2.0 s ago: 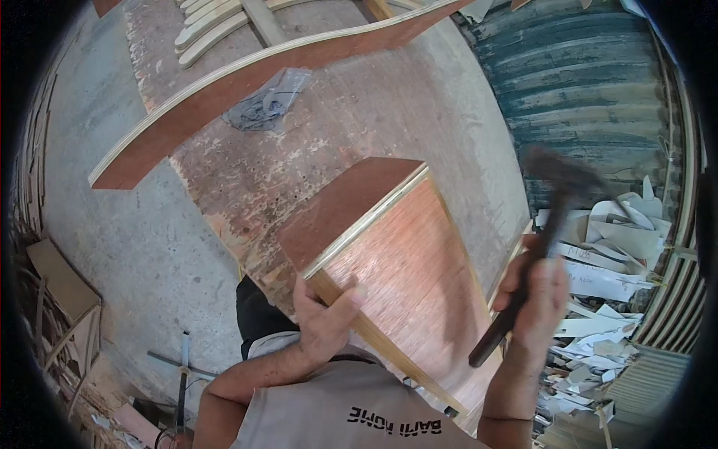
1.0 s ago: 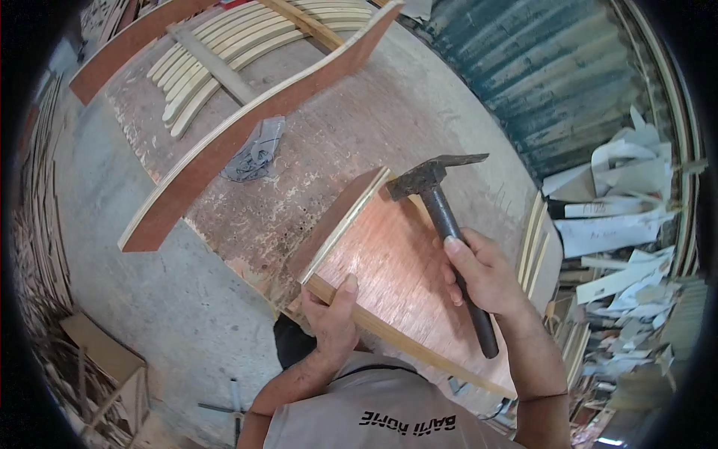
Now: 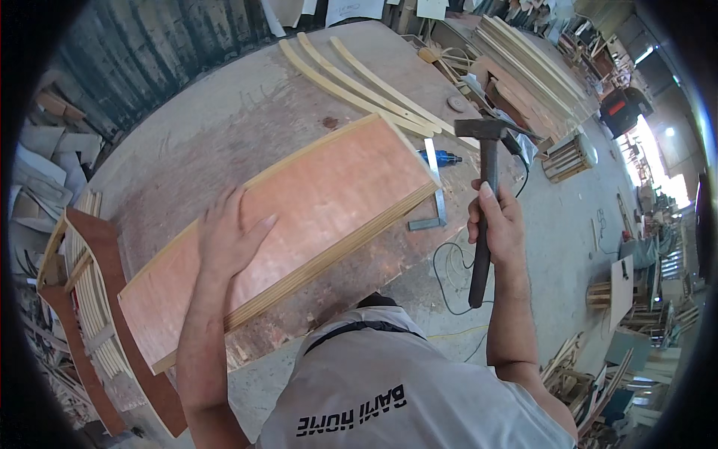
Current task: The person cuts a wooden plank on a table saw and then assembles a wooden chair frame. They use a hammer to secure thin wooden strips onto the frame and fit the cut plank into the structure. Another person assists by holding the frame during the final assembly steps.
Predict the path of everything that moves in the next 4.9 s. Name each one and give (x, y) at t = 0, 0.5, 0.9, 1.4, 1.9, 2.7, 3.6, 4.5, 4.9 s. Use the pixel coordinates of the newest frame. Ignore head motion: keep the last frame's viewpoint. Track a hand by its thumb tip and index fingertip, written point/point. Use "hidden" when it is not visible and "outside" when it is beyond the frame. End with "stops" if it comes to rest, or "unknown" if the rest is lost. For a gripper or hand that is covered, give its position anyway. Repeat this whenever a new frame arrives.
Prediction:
claw hammer with dark handle: (488, 189) (438, 120) (416, 117) (416, 124) (382, 118) (169, 257) (142, 281) (151, 291) (145, 297)
thin reddish plywood panel: (294, 224) (294, 219) (307, 221) (311, 220) (251, 266) (188, 310) (168, 306) (165, 315) (164, 319)
box-shaped wooden frame with curved rails: (320, 264) (294, 264) (294, 240) (301, 226) (277, 306) (194, 278) (191, 286) (207, 287) (212, 287)
left hand: (266, 223)/(238, 189) (238, 174)/(230, 197) (247, 181)/(235, 214) (249, 179)/(236, 212) (228, 187)/(212, 188) (131, 302)/(136, 283) (146, 313)/(135, 280) stops
right hand: (483, 184)/(471, 188) (436, 127)/(442, 141) (425, 127)/(425, 132) (424, 133)/(428, 132) (383, 120)/(376, 129) (148, 277)/(188, 269) (132, 302)/(157, 279) (146, 312)/(159, 294) (132, 312)/(149, 292)

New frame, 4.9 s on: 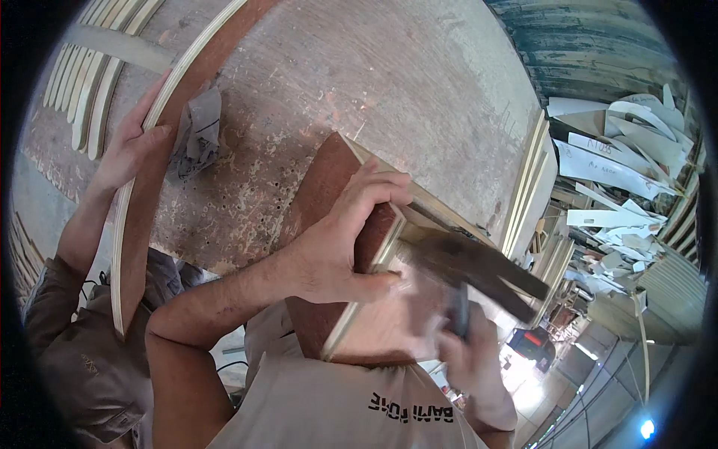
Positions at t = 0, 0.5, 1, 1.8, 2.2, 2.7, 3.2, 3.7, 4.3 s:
claw hammer with dark handle: (458, 309) (505, 335) (428, 374) (380, 354) (384, 355) (401, 358) (416, 363) (425, 365) (472, 317)
thin reddish plywood panel: (413, 317) (415, 304) (441, 287) (447, 266) (452, 284) (453, 279) (587, 283) (669, 224) (564, 295)
box-shaped wooden frame with curved rails: (393, 256) (410, 240) (451, 346) stops
left hand: (388, 281)/(406, 195) (381, 274)/(396, 191) (396, 241)/(399, 204) (408, 227)/(389, 177) (421, 257)/(419, 217) (417, 249)/(416, 203) (652, 357)/(637, 254) (651, 194)/(661, 107) (584, 304)/(585, 289)
right hand: (468, 342)/(470, 313) (493, 349)/(481, 322) (411, 364)/(409, 360) (350, 270)/(334, 283) (345, 277)/(335, 286) (374, 276)/(362, 283) (397, 304)/(379, 302) (410, 337)/(399, 338) (459, 301)/(461, 297)

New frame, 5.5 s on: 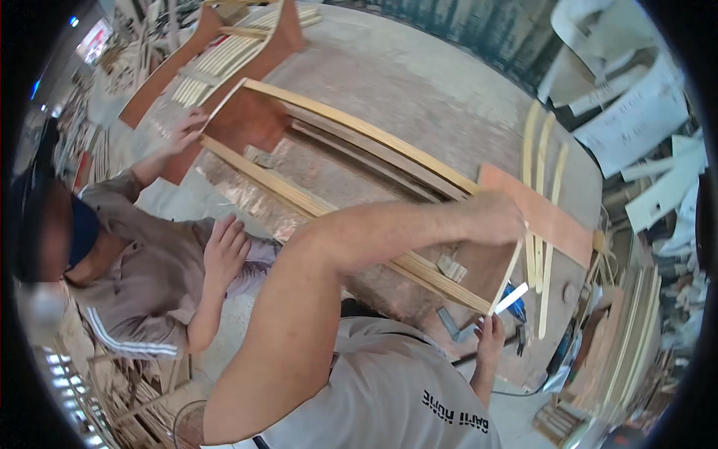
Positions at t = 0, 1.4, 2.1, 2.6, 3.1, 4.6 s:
box-shaped wooden frame with curved rails: (359, 185) (348, 203) (348, 203) (360, 206) (364, 213) (356, 211)
left hand: (510, 242)/(512, 234) (291, 215)/(307, 205) (286, 215)/(309, 199) (285, 216)/(303, 199) (285, 215)/(304, 199) (288, 217)/(307, 202)
right hand: (489, 317)/(489, 311) (493, 272)/(504, 260) (494, 272)/(503, 260) (491, 273)/(501, 262) (515, 272)/(500, 263) (494, 274)/(500, 263)

